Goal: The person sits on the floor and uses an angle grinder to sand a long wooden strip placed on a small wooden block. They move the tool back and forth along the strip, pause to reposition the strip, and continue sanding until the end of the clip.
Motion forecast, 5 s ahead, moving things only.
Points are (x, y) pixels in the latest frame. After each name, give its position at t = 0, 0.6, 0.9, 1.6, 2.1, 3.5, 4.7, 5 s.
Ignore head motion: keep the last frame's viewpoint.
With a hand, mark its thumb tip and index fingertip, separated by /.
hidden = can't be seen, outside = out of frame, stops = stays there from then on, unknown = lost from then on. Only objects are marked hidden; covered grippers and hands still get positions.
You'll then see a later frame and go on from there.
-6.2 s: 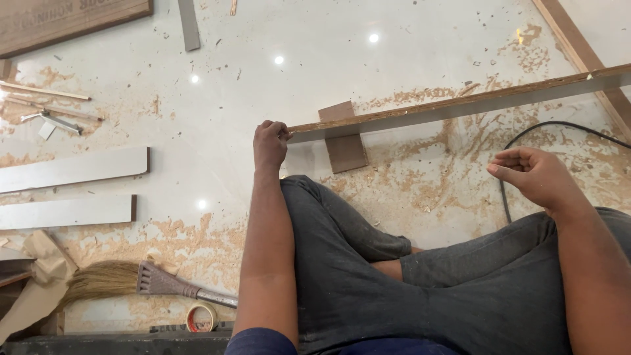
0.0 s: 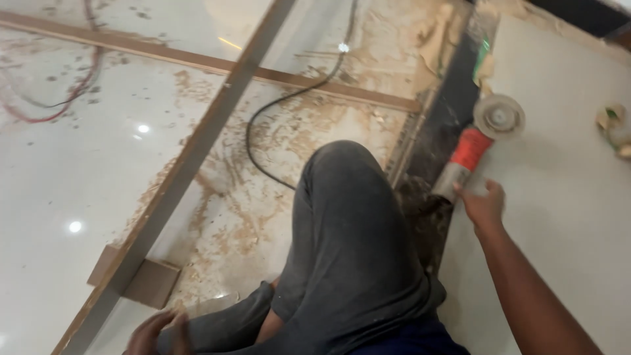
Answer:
long wooden strip: (202, 143) (202, 143) (202, 143) (202, 143) (202, 143) (202, 143) (130, 271) (129, 271)
red and grey angle grinder: (471, 150) (438, 97) outside (161, 303) (137, 272) (115, 330) outside outside
crumpled ball of masking tape: (179, 311) hidden hidden outside stops
left hand: (203, 339)/(191, 336) outside outside (199, 279)/(134, 301) (242, 310)/(184, 285) (252, 331)/(226, 299) (109, 346)/(93, 344) (112, 344)/(97, 345)
right hand: (454, 185)/(488, 181) (431, 122)/(435, 109) outside (186, 353)/(96, 334) (177, 297)/(146, 275) (159, 319)/(155, 302) outside/(128, 338) outside/(128, 339)

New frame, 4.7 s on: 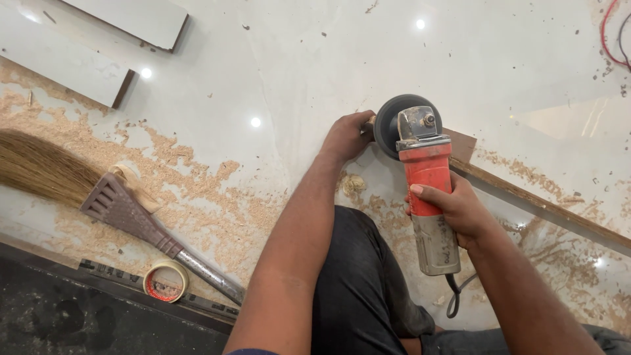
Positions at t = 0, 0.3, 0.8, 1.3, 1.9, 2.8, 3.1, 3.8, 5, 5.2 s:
long wooden strip: (513, 194) (513, 193) (519, 197) (538, 205) (603, 228) (543, 207) (523, 200) (528, 201) (583, 234) (597, 242)
red and grey angle grinder: (428, 182) (431, 186) (447, 195) (479, 221) (558, 258) (468, 218) (421, 181) (425, 189) (533, 269) (556, 285)
left hand: (374, 136)/(378, 120) (374, 135)/(374, 123) (378, 134)/(374, 123) (378, 135)/(376, 124) (375, 127)/(373, 119) (370, 127)/(367, 120) stops
right hand: (416, 188)/(417, 179) (418, 191)/(420, 182) (435, 200)/(434, 190) (468, 222)/(464, 216) (552, 255)/(539, 248) (460, 219)/(455, 210) (409, 184)/(409, 175) (412, 190)/(414, 182) (525, 266)/(516, 257) (548, 281)/(537, 272)

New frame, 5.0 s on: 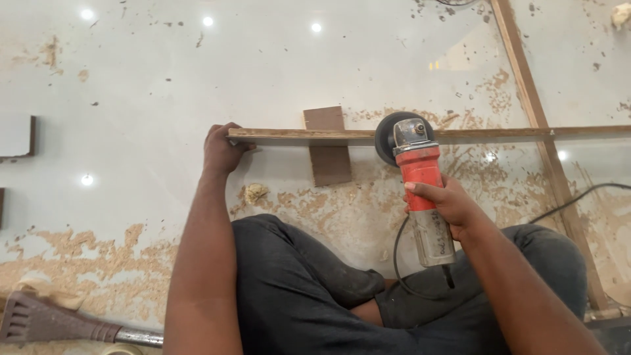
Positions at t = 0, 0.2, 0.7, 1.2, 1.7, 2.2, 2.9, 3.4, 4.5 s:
long wooden strip: (454, 136) (468, 136) (451, 135) (454, 137) (395, 138) (399, 134) (399, 125) (442, 119) (441, 121)
red and grey angle grinder: (422, 185) (446, 188) (498, 184) (546, 178) (529, 182) (460, 175) (357, 165) (418, 167) (532, 166)
left hand: (253, 146)/(244, 135) (252, 147)/(242, 136) (245, 147)/(236, 136) (241, 147)/(235, 139) (176, 154)/(162, 140) (252, 104)/(245, 88) (259, 110)/(261, 102) (258, 111)/(264, 108) (258, 113)/(264, 107)
right hand: (410, 187)/(410, 183) (435, 188)/(433, 186) (492, 180)/(481, 184) (544, 166)/(526, 171) (543, 198)/(512, 187) (462, 179)/(440, 175) (346, 173)/(349, 162) (408, 171)/(408, 162) (529, 158)/(516, 158)

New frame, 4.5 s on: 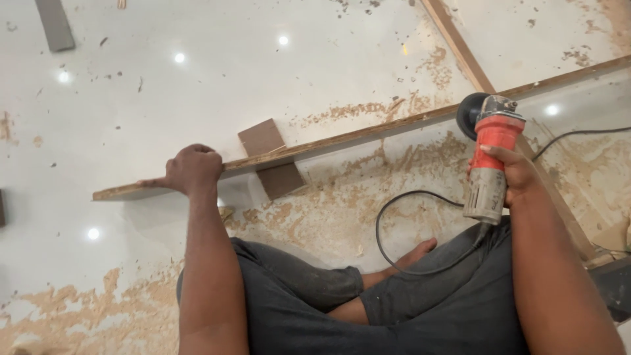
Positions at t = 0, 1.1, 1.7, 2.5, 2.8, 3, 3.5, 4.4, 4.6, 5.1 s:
long wooden strip: (380, 131) (377, 126) (385, 127) (380, 135) (315, 152) (289, 165) (207, 186) (229, 186) (248, 177) (300, 161)
red and grey angle grinder: (492, 155) (371, 180) (471, 159) (479, 171) (446, 182) (394, 193) (369, 204) (293, 217) (311, 212) (410, 176)
left hand: (205, 161)/(211, 153) (201, 157)/(212, 153) (202, 162)/(209, 155) (326, 152)/(313, 155) (240, 175)/(222, 175) (231, 180)/(215, 183) (187, 190)/(181, 192) (203, 202)/(183, 197) stops
right hand: (485, 147)/(475, 149) (360, 187)/(363, 180) (466, 156)/(458, 157) (477, 174)/(462, 167) (441, 191)/(431, 179) (387, 209)/(381, 185) (366, 223)/(359, 208) (279, 233)/(283, 211) (301, 228)/(305, 208) (398, 182)/(397, 177)

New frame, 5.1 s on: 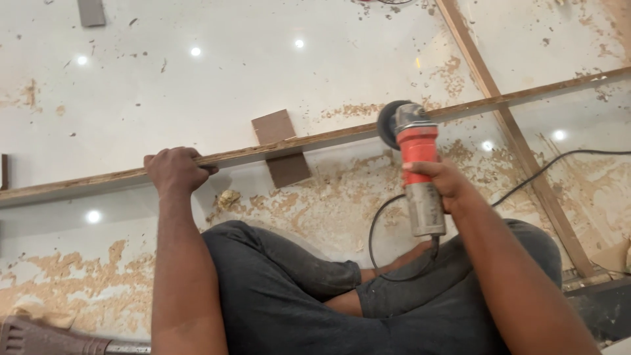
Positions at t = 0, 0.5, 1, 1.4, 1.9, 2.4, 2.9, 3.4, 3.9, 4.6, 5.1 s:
long wooden strip: (315, 141) (325, 139) (313, 142) (310, 142) (340, 138) (353, 141) (354, 143) (243, 178) (206, 185) (219, 176) (273, 158)
red and grey angle grinder: (419, 163) (460, 155) (306, 186) (370, 173) (494, 160) (492, 159) (491, 170) (380, 193) (299, 207) (300, 190) (373, 177)
left hand: (220, 173)/(197, 164) (220, 173)/(195, 166) (218, 173)/(196, 164) (221, 171)/(197, 161) (225, 175)/(198, 164) (226, 150)/(198, 138) (299, 152)/(277, 152) (166, 201)/(135, 202) (173, 203)/(146, 200) (172, 198)/(143, 196) (173, 196)/(142, 192)
right hand: (407, 167)/(406, 163) (451, 156)/(446, 153) (295, 200)/(301, 180) (357, 184)/(362, 169) (489, 156)/(481, 154) (490, 157)/(476, 153) (489, 173)/(478, 162) (375, 212)/(366, 191) (290, 225)/(293, 203) (286, 204)/(293, 185) (360, 187)/(364, 173)

